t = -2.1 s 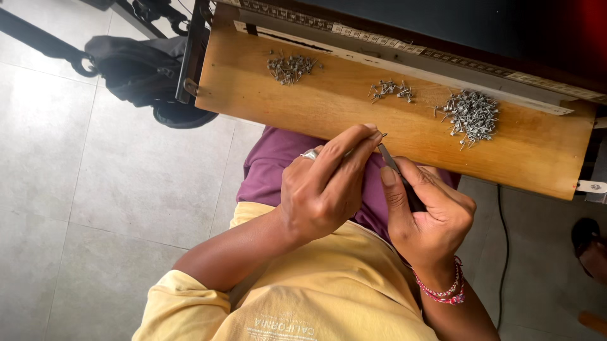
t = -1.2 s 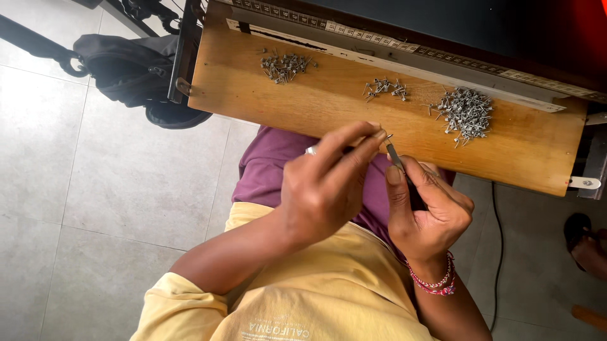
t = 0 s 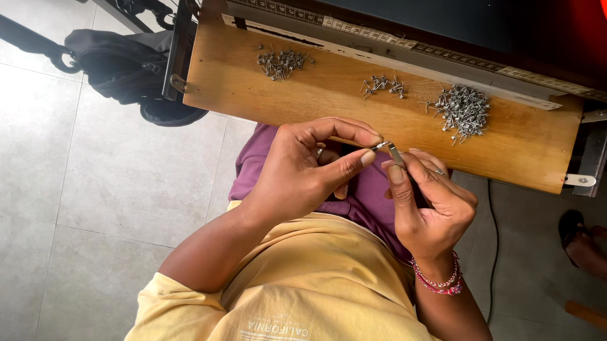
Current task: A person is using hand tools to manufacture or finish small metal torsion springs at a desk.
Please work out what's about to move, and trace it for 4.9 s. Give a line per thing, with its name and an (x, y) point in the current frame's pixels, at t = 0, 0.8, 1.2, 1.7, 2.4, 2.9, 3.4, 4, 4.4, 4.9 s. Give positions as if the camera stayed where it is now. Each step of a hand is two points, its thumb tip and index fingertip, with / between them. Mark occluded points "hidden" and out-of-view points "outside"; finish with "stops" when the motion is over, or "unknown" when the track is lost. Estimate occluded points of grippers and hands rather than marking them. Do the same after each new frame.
small metal spring: (383, 144) (390, 145) (389, 130) (391, 138) (393, 145) (392, 142) (392, 136) (394, 138) (395, 138) (393, 133)
left hand: (372, 154)/(375, 145) (367, 151)/(380, 147) (370, 139)/(383, 129) (377, 148)/(388, 138) (378, 146)/(386, 145) (382, 148)/(381, 142) (377, 146)/(383, 138) (372, 148)/(386, 140) (373, 148)/(388, 142) (372, 145)/(384, 137)
right hand: (394, 167)/(395, 153) (392, 169)/(394, 156) (399, 162)/(395, 161) (398, 168)/(398, 159) (397, 175)/(400, 160) (398, 174)/(402, 160) (401, 171)/(391, 167) (395, 173)/(394, 157) (393, 175)/(397, 161) (404, 172)/(411, 156)

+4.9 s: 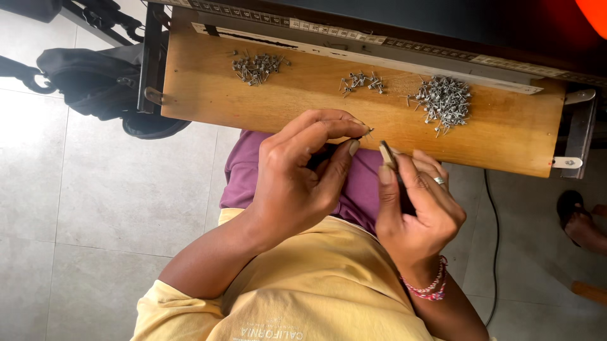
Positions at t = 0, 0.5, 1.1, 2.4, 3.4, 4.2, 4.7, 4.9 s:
black-handled flat-nose pliers: (395, 168) (404, 107) (414, 98) (411, 148) (378, 168) (383, 161) (373, 162) (370, 164)
thin black holder tool: (332, 149) hidden hidden (341, 162) (333, 147) hidden hidden hidden
small metal spring: (370, 130) (312, 110) (293, 84) hidden hidden hidden hidden hidden
small metal spring: hidden hidden hidden (370, 158) (356, 137) (352, 125) (358, 130) (359, 133)
left hand: (350, 143)/(361, 134) (268, 135)/(296, 94) (275, 134)/(296, 88) (363, 160)/(356, 156) (346, 146)/(346, 141) (344, 137)/(344, 122) (349, 140)/(350, 130) (345, 144)/(350, 138)
right hand: (388, 167)/(393, 151) (398, 100)/(407, 99) (392, 98)/(409, 94) (377, 160)/(395, 148) (370, 164)/(374, 151) (375, 161)/(378, 151) (367, 164)/(368, 153) (366, 167)/(366, 154)

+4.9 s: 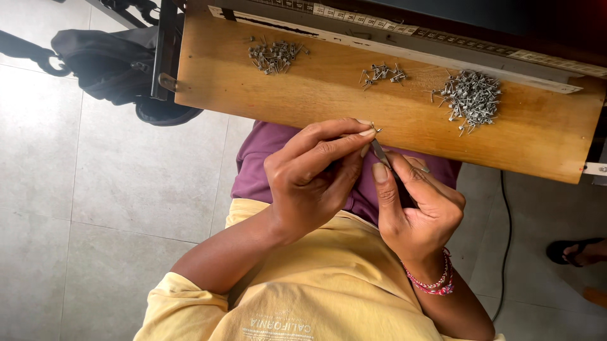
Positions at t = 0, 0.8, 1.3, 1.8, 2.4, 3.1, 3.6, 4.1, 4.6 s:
black-handled flat-nose pliers: (387, 164) (389, 166) (397, 166) (397, 166) (405, 163) (406, 75) (423, 80) (436, 128) (415, 155)
thin black holder tool: hidden hidden hidden (358, 146) (335, 130) (313, 115) (316, 117) (346, 151) (345, 142)
small metal spring: hidden hidden hidden hidden hidden hidden hidden (390, 137) (379, 131)
left hand: (362, 142)/(368, 136) (343, 153)/(364, 129) (361, 147)/(380, 134) (369, 149)/(376, 140) (346, 72)/(364, 43) (328, 110)/(333, 98) (329, 113)/(337, 101) (375, 144)/(379, 137) (367, 139)/(368, 134)
right hand: (382, 166)/(383, 153) (382, 165)/(385, 155) (393, 167)/(392, 159) (391, 167)/(391, 155) (398, 163)/(400, 151) (402, 76)/(406, 67) (402, 81)/(413, 77) (394, 142)/(418, 129) (400, 164)/(408, 143)

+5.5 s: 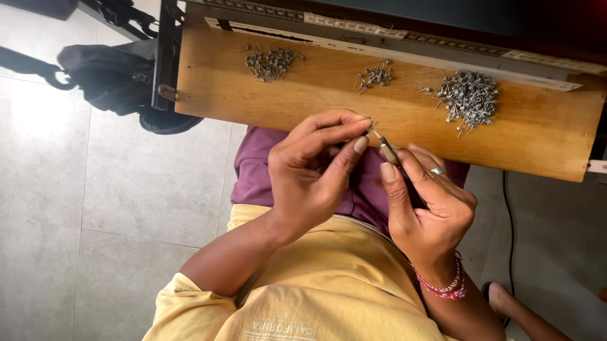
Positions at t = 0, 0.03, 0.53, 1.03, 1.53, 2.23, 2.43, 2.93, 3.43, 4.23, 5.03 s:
black-handled flat-nose pliers: (396, 162) (395, 163) (392, 165) (391, 169) (397, 173) (401, 173) (399, 171) (405, 173) (393, 173) (392, 174) (397, 176)
small metal spring: (375, 127) (371, 126) (380, 134) (379, 136) (384, 139) (387, 147) (386, 143) (383, 149) (379, 145) (377, 150) (385, 148)
left hand: (361, 142)/(364, 127) (361, 142)/(362, 124) (368, 152)/(370, 134) (368, 153)/(372, 136) (358, 154)/(376, 141) (365, 157)/(379, 145) (369, 156)/(379, 141) (367, 160)/(374, 148) (356, 153)/(365, 147) (356, 156)/(365, 152) (369, 158)/(378, 147)
right hand: (388, 166)/(391, 152) (389, 167)/(392, 152) (387, 165)/(391, 151) (385, 171)/(384, 161) (391, 175)/(394, 166) (395, 174)/(398, 163) (392, 173)/(393, 159) (397, 176)/(398, 158) (388, 175)/(392, 166) (384, 174)/(384, 159) (394, 178)/(392, 173)

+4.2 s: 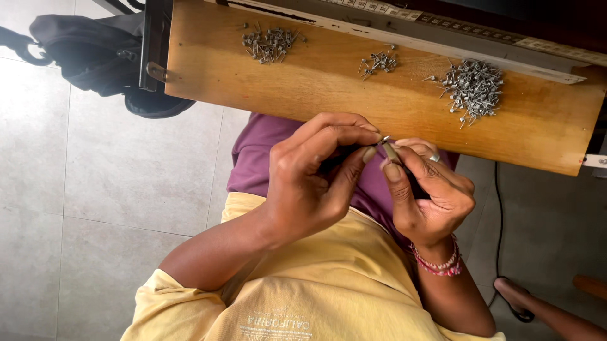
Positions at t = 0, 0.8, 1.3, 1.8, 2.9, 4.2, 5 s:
black-handled flat-nose pliers: (397, 164) (401, 166) (406, 170) (406, 169) (404, 169) (412, 208) (412, 208)
orange-handled metal snips: hidden hidden hidden hidden hidden (454, 158) (424, 159)
thin black holder tool: (353, 150) (354, 143) (353, 147) (351, 151) (351, 147) (392, 104) (408, 117)
small metal spring: (385, 139) (391, 137) (399, 142) (394, 136) (389, 133) (403, 88) (420, 102)
left hand: (365, 145)/(374, 141) (376, 147)/(385, 136) (379, 141)/(389, 138) (375, 143)/(375, 139) (372, 142)/(378, 138) (387, 116)/(386, 106) (404, 131)/(402, 121)
right hand: (390, 164)/(389, 149) (399, 168)/(396, 164) (401, 177)/(407, 159) (401, 173)/(411, 157) (397, 172)/(406, 158) (444, 175)/(428, 141) (425, 174)/(399, 188)

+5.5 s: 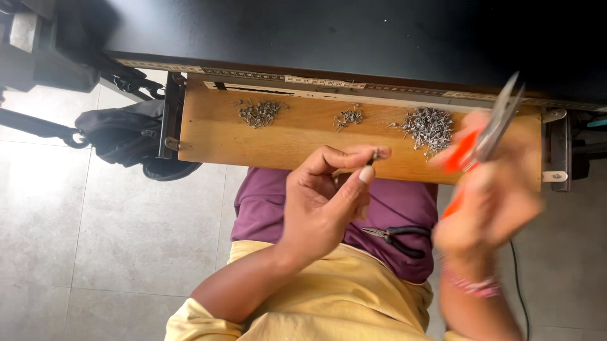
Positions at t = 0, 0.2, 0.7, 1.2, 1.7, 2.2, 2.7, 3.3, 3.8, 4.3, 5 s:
black-handled flat-nose pliers: (387, 234) (387, 234) (371, 234) (398, 202) (316, 110) (357, 148) (414, 159) (359, 186) stops
thin black holder tool: (368, 164) (332, 193) (294, 174) (263, 159) (238, 147) (298, 182) (340, 189) (311, 188) (331, 179) (326, 177) hidden
small metal spring: (378, 153) (364, 186) (329, 159) (306, 142) hidden hidden hidden hidden hidden hidden hidden
small metal spring: hidden hidden hidden hidden hidden (342, 172) (367, 183) (334, 178) (338, 174) (346, 163) (345, 160)
left hand: (365, 174)/(363, 168) (351, 192)/(360, 184) (290, 157)/(305, 142) (278, 171)/(304, 136) (231, 158)/(239, 125) (311, 178)/(319, 170) (358, 187)/(359, 182) (328, 184)/(330, 178) (331, 183)/(331, 177) (329, 172)/(334, 164) (332, 172)/(338, 165)

